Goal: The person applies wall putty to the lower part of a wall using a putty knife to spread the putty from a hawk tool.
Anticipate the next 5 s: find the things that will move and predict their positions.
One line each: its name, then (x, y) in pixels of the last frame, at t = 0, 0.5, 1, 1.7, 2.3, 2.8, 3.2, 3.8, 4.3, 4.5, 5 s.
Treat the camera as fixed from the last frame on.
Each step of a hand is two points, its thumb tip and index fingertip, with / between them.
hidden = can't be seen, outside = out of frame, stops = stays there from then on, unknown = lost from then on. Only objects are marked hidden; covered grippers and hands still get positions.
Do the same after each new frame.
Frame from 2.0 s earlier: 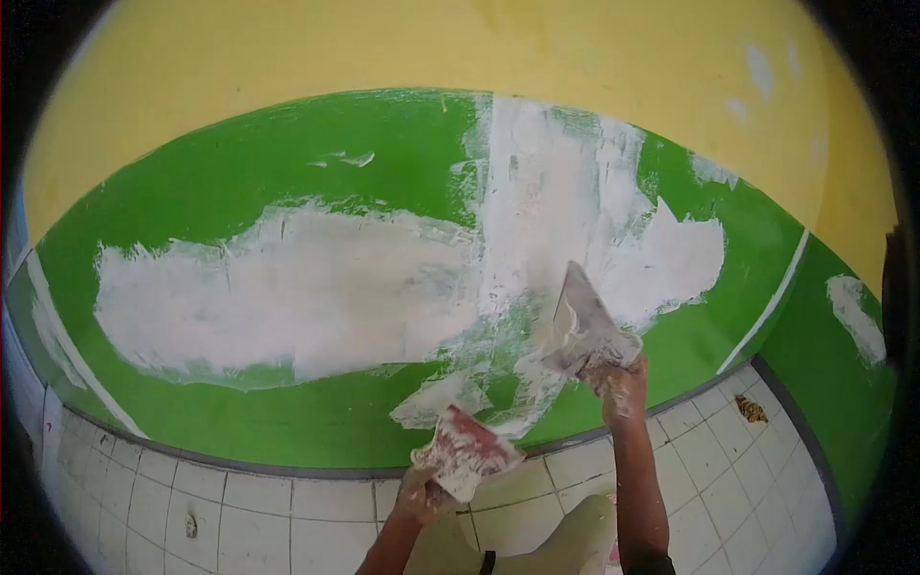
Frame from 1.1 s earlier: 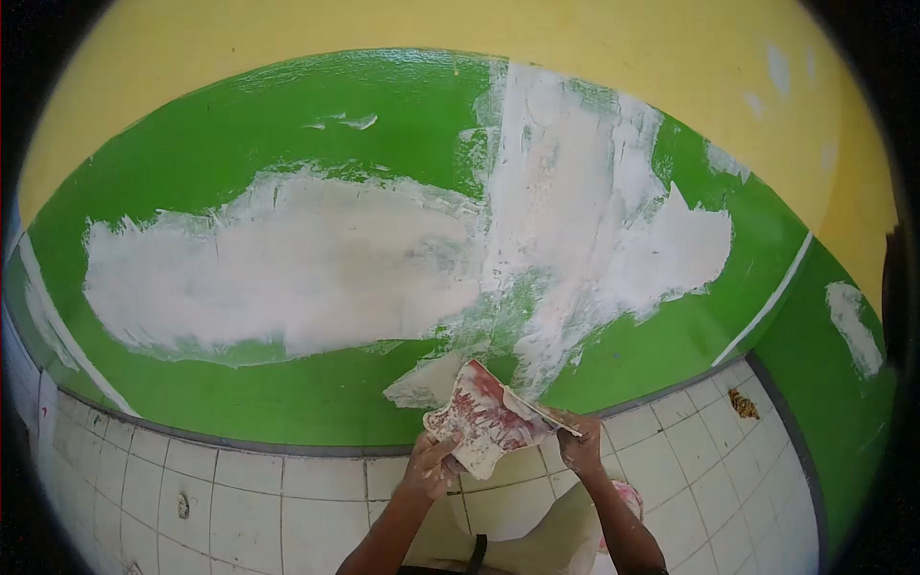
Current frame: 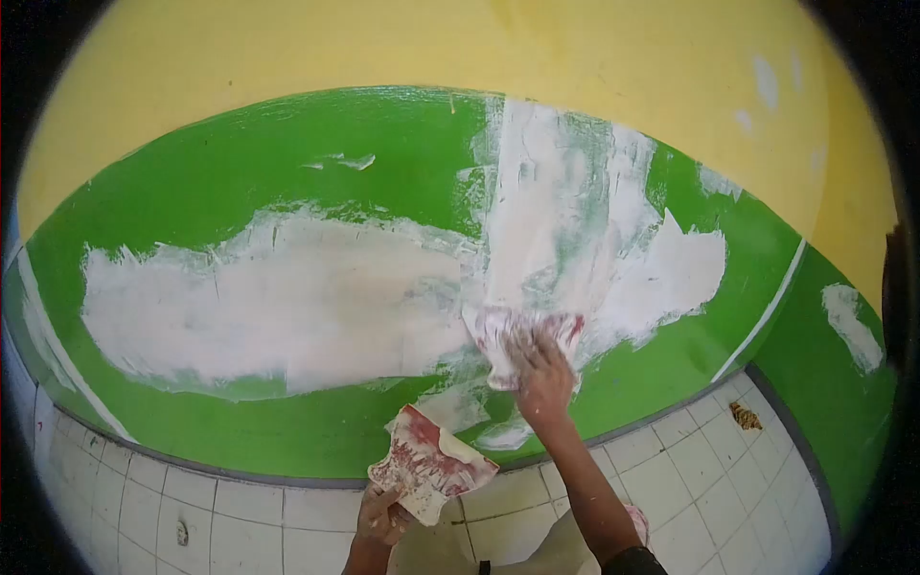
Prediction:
red putty-smeared wide scraper: (427, 464) (425, 474) (446, 465) (445, 474) (447, 485) (432, 484) (419, 498) (423, 511) (432, 466) (405, 476) (368, 479)
white putty-coated wide scraper: (520, 339) (570, 174) (577, 346) (591, 236) (593, 391) (512, 372) (565, 343) (598, 365) (566, 391) (597, 325) (461, 404)
left hand: (398, 486)/(406, 463) (400, 495)/(405, 475) (420, 486)/(428, 469) (424, 492)/(429, 469) (424, 503)/(430, 478) (404, 505)/(413, 474) (392, 518)/(399, 488) (397, 533)/(402, 501) (402, 493)/(406, 469) (377, 503)/(380, 474) (339, 498)/(349, 472)
right hand: (507, 370)/(510, 341) (580, 219)/(569, 175) (578, 379)/(565, 358) (594, 272)/(591, 242) (592, 419)/(597, 409) (504, 397)/(518, 377) (560, 380)/(574, 360) (577, 402)/(582, 394) (559, 422)/(572, 416) (587, 363)/(595, 349) (477, 439)/(480, 414)

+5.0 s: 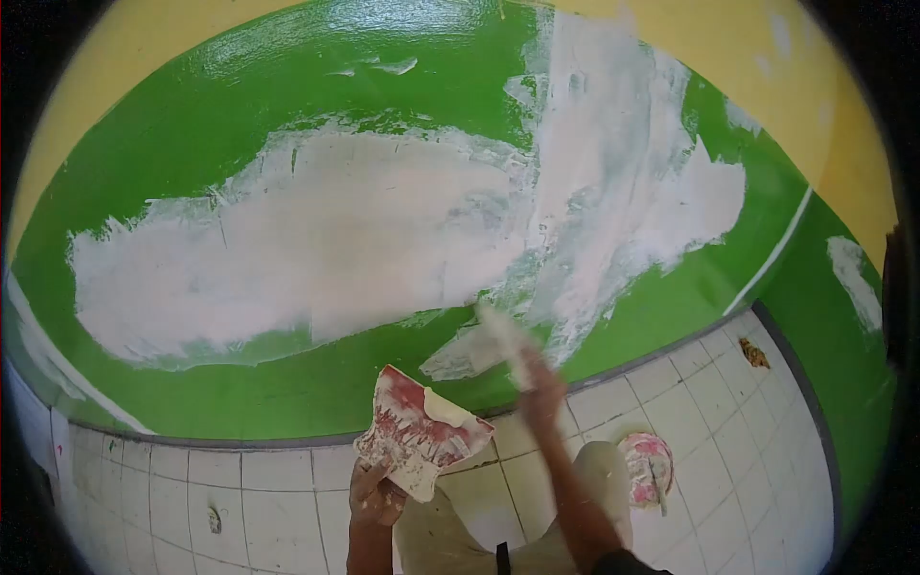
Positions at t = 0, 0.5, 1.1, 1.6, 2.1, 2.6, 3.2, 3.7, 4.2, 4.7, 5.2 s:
red putty-smeared wide scraper: (417, 433) (432, 412) (480, 438) (471, 410) (488, 424) (430, 450) (401, 473) (404, 483) (409, 487) (434, 483) (431, 481)
white putty-coated wide scraper: (505, 336) (643, 87) (579, 307) (549, 234) (653, 103) (625, 280) (679, 276) (605, 111) (624, 158) (536, 254) (541, 41)
left hand: (388, 460)/(394, 427) (395, 445)/(408, 407) (438, 479)/(449, 439) (424, 448)/(437, 413) (444, 463)/(449, 421) (394, 481)/(399, 449) (367, 508)/(372, 476) (369, 514)/(377, 481) (374, 522)/(380, 485) (396, 517)/(406, 477) (398, 513)/(408, 478)
right hand: (524, 374)/(527, 346) (666, 144)/(660, 112) (609, 321)/(598, 295) (533, 279)/(528, 237) (654, 148)/(637, 108) (616, 312)/(625, 300) (669, 287)/(672, 282) (613, 158)/(624, 133) (649, 207)/(642, 167) (536, 280)/(525, 242) (579, 87)/(536, 46)

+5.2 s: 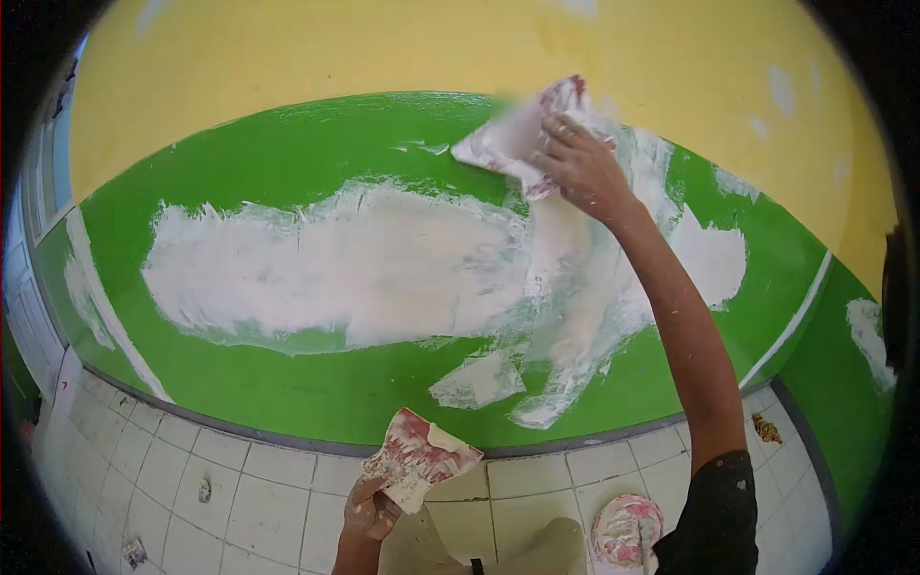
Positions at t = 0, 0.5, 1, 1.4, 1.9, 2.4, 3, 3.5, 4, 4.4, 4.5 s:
red putty-smeared wide scraper: (417, 459) (426, 458) (428, 458) (429, 464) (429, 468) (427, 469) (417, 473) (418, 476) (419, 480) (409, 466) (407, 460)
white putty-coated wide scraper: (529, 138) (608, 212) (514, 157) (539, 100) (511, 135) (514, 300) (504, 368) (530, 335) (515, 390) (484, 369) (455, 403)
left hand: (382, 476)/(399, 455) (387, 474)/(406, 455) (391, 472)/(409, 452) (396, 481)/(414, 460) (392, 483)/(410, 463) (393, 483)/(413, 464) (384, 488)/(397, 470) (384, 495)/(399, 476) (383, 498)/(398, 479) (375, 487)/(390, 464) (373, 480)/(386, 458)
right hand: (556, 169)/(523, 142) (641, 238)/(608, 211) (553, 188)/(540, 160) (554, 146)/(543, 120) (548, 173)/(528, 145) (506, 326)/(491, 302) (494, 394)/(493, 367) (510, 369)/(515, 346) (521, 418)/(522, 399) (473, 390)/(481, 372) (448, 421)/(452, 404)

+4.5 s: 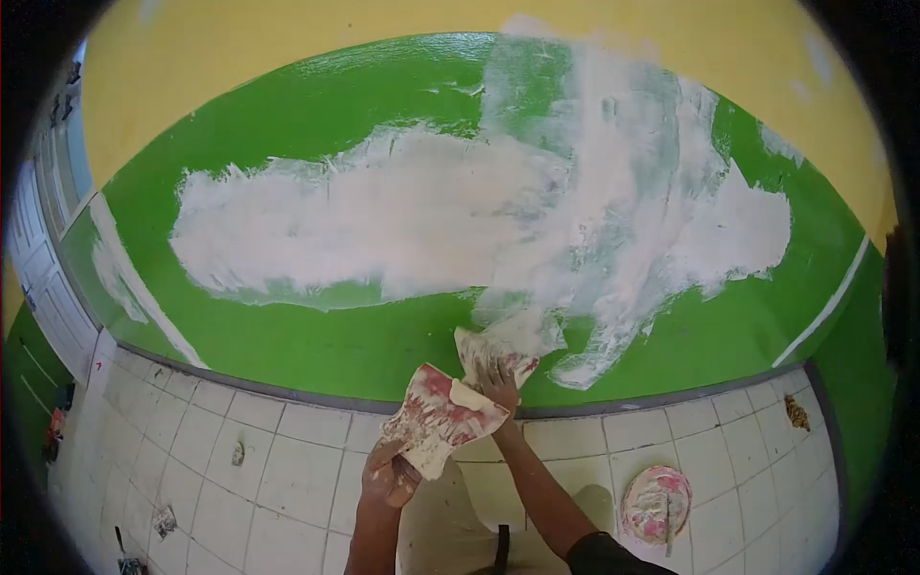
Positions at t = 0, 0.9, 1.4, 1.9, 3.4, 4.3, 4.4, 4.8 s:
red putty-smeared wide scraper: (438, 418) (516, 449) (547, 428) (524, 414) (514, 398) (525, 402) (522, 401) (538, 405)
white putty-coated wide scraper: (493, 359) (564, 425) (637, 386) (737, 214) (660, 275) (754, 228) (740, 217) (619, 277)
left hand: (401, 439)/(417, 416) (501, 468)/(523, 430) (515, 466)/(534, 435) (511, 437)/(511, 429) (497, 420)/(501, 411) (506, 422)/(505, 405) (504, 420)/(503, 404) (515, 428)/(517, 417)
right hand: (485, 378)/(489, 361) (594, 427)/(583, 418) (663, 398)/(653, 388) (728, 257)/(739, 247) (667, 318)/(671, 291) (758, 236)/(756, 232) (741, 221)/(740, 219) (627, 301)/(622, 274)

